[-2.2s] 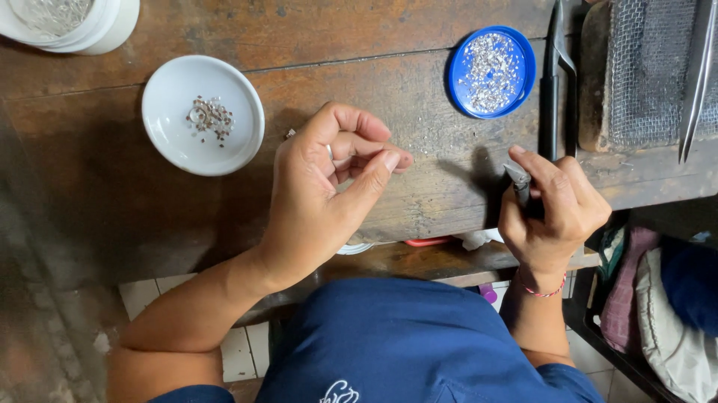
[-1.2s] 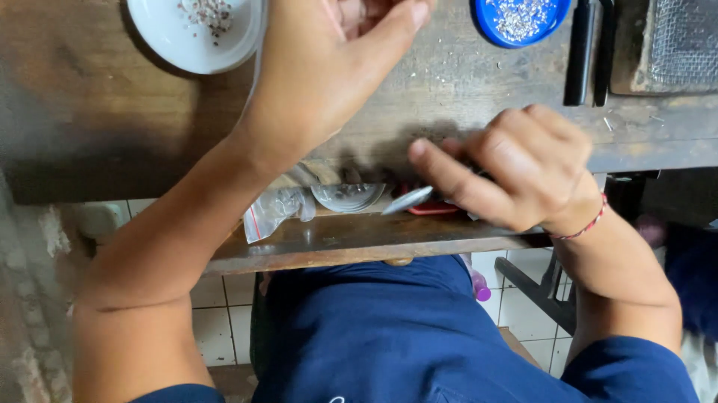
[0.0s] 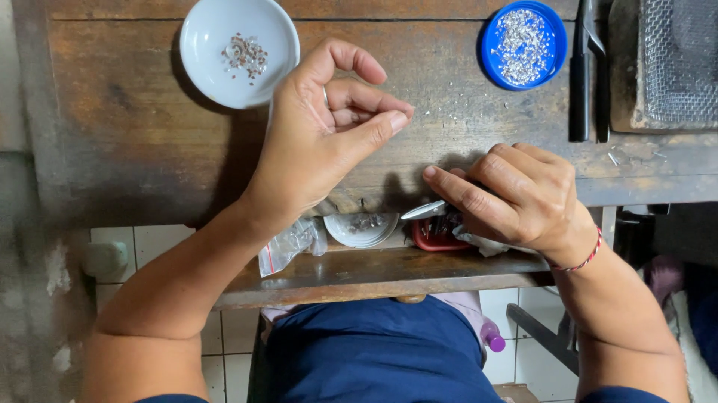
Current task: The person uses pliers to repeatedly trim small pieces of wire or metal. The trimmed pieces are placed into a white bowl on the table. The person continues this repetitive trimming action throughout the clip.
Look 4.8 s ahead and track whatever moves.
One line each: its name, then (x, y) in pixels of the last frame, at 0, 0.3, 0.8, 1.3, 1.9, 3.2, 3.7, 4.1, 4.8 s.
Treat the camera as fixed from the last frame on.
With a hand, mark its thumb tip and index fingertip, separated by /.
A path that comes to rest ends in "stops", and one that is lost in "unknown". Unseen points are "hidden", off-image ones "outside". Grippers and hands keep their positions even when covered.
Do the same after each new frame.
black-handled pliers: (451, 207) (452, 202) (451, 201) (450, 200) (451, 212) (465, 230) (446, 247) (446, 250) (444, 256)
left hand: (405, 118)/(374, 86) (402, 122)/(373, 90) (398, 121)/(373, 96) (393, 115)/(369, 94) (288, 67)/(257, 49) (327, 149)/(282, 69) (387, 224)/(306, 131) (367, 156)/(327, 98) (348, 118)/(357, 123)
right hand: (447, 181)/(428, 171) (460, 180)/(429, 167) (457, 177)/(428, 163) (456, 174)/(427, 163) (469, 179)/(429, 177) (468, 206)/(443, 202) (440, 213)/(426, 217) (443, 216)/(425, 220) (439, 222)/(424, 225)

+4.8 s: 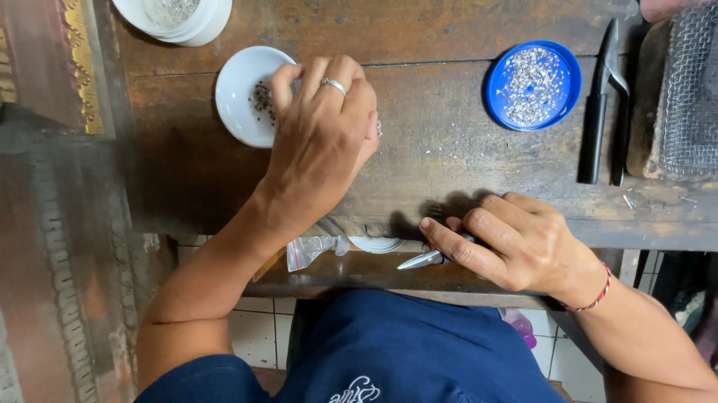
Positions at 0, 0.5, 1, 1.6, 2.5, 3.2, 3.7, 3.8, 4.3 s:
black-handled pliers: (447, 255) (465, 253) (466, 250) (462, 245) (456, 212) (492, 163) (477, 173) (476, 175) (499, 193)
small silver wire piece: hidden hidden hidden hidden (439, 134) (439, 127) (433, 145) (432, 148) (442, 153)
left hand: (358, 101)/(362, 108) (457, 166)/(449, 168) (457, 145)/(452, 145) (455, 147)/(467, 136) (431, 134)/(425, 94) (432, 135)/(412, 85) (427, 151)/(398, 114) (423, 152)/(396, 116) (435, 168)/(431, 141)
right hand: (445, 218)/(427, 221) (462, 217)/(440, 220) (459, 232)/(442, 216) (460, 209)/(440, 209) (471, 192)/(441, 174) (490, 167)/(478, 130) (477, 173)/(465, 137) (479, 176)/(463, 138) (476, 197)/(467, 175)

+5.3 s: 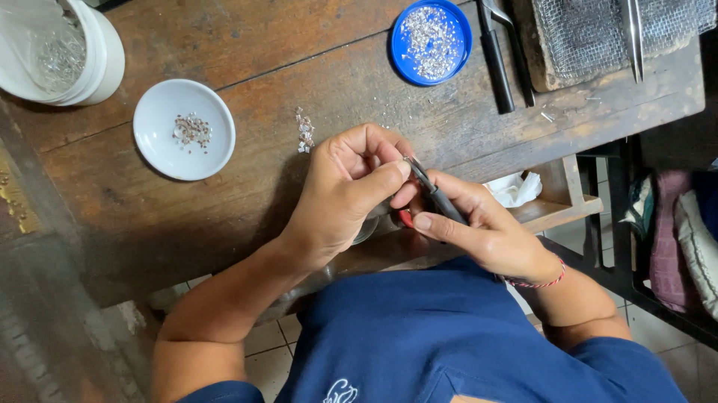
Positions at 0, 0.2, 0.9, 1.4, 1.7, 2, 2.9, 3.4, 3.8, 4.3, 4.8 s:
black-handled pliers: (435, 196) (437, 197) (439, 197) (436, 197) (435, 196) (438, 185) (447, 91) (434, 105) (435, 111) (449, 108) (434, 121)
small silver wire piece: (406, 160) (409, 160) (412, 161) (411, 159) (408, 158) (398, 147) (362, 72) (377, 86) (378, 90) (391, 82) (381, 91)
left hand: (408, 168)/(396, 177) (409, 170)/(399, 174) (410, 179)/(401, 179) (410, 170)/(399, 179) (410, 167)/(399, 174) (398, 150)/(385, 159) (364, 78)/(362, 67) (374, 86)/(349, 72) (375, 92)/(356, 75) (383, 94)/(378, 90) (376, 92)/(367, 101)
right hand: (417, 218)/(400, 207) (417, 216)/(402, 205) (414, 214)/(410, 207) (414, 208)/(411, 213) (411, 206)/(413, 215) (422, 199)/(411, 198) (451, 91)/(419, 54) (441, 116)/(406, 74) (444, 125)/(408, 88) (438, 122)/(410, 98) (419, 135)/(399, 119)

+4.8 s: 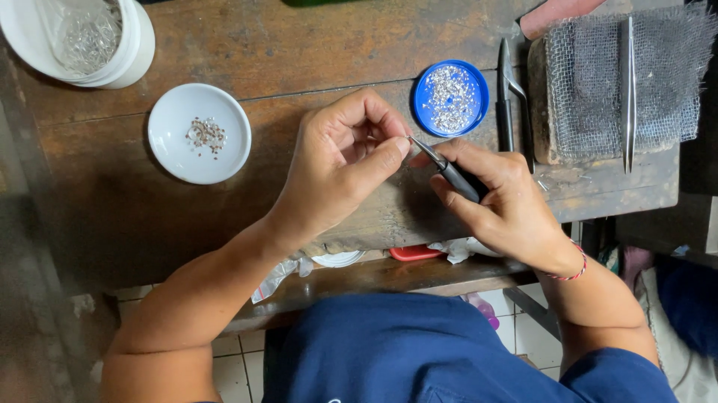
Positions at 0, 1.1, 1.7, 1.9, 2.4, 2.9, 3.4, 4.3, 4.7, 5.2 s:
black-handled pliers: (451, 172) (439, 176) (445, 179) (445, 179) (446, 175) (466, 157) (450, 163) (469, 157) (458, 171) (459, 172)
small silver wire piece: (409, 138) (408, 135) (413, 139) (413, 140) (407, 138) (398, 124) (405, 132) (419, 142) (421, 132) (423, 133)
left hand: (407, 140)/(398, 147) (408, 141)/(396, 153) (413, 143)/(404, 152) (412, 143)/(402, 151) (399, 149)/(389, 149) (394, 127)/(392, 122) (402, 135)/(387, 120) (411, 142)/(401, 145) (428, 144)/(413, 131) (424, 138)/(423, 131)
right hand: (434, 182)/(419, 164) (419, 195)/(401, 187) (428, 196)/(421, 201) (431, 197)/(428, 203) (436, 192)/(425, 191) (465, 166)/(454, 132) (440, 162)/(436, 131) (454, 169)/(435, 153) (435, 186)/(423, 175) (437, 190)/(426, 182)

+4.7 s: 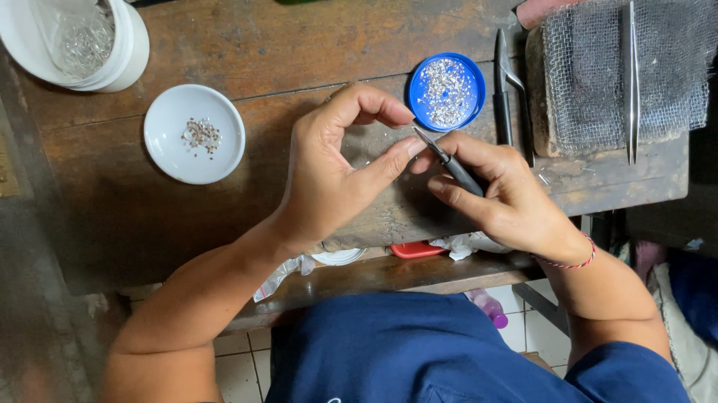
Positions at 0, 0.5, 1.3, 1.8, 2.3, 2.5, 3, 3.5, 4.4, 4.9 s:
black-handled pliers: (453, 167) (455, 168) (445, 169) (440, 171) (439, 175) (439, 175) (441, 174) (435, 177) stops
small silver wire piece: (414, 129) (416, 129) (406, 131) (401, 134) (401, 137) stops
left hand: (420, 140)/(404, 127) (416, 135)/(414, 128) (402, 134)/(396, 138) (397, 140)/(386, 144) (398, 143)/(390, 150) (396, 144)/(391, 149) (401, 142)/(390, 145) (390, 145)/(383, 151) stops
right hand: (431, 182)/(419, 172) (432, 186)/(421, 178) (434, 177)/(419, 160) (420, 196)/(408, 186) (419, 195)/(406, 186) (418, 195)/(407, 186) (419, 192)/(409, 188) (417, 197)/(403, 190) stops

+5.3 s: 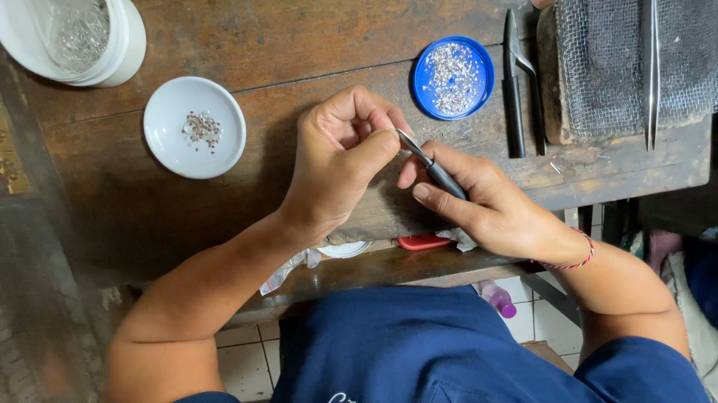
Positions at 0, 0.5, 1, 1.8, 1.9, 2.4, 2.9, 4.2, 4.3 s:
black-handled pliers: (435, 171) (436, 174) (479, 142) (469, 147) (473, 145) (480, 142) (469, 151) (472, 159) (471, 158)
small silver wire piece: (397, 130) (399, 130) (403, 131) (416, 131) (414, 132) (408, 131) (409, 118) (406, 112) (401, 110)
left hand: (390, 135)/(384, 145) (394, 136)/(387, 143) (393, 141)/(382, 145) (413, 136)/(412, 128) (412, 134)/(408, 134) (405, 132)/(404, 133) (410, 121)/(405, 113) (404, 115)/(401, 112) (404, 114)/(399, 110)
right hand: (416, 189)/(405, 189) (417, 191)/(418, 198) (460, 163)/(446, 159) (467, 158)/(454, 126) (473, 154)/(458, 122) (478, 153)/(466, 119) (457, 152)/(441, 120) (459, 159)/(436, 127) (462, 159)/(437, 121)

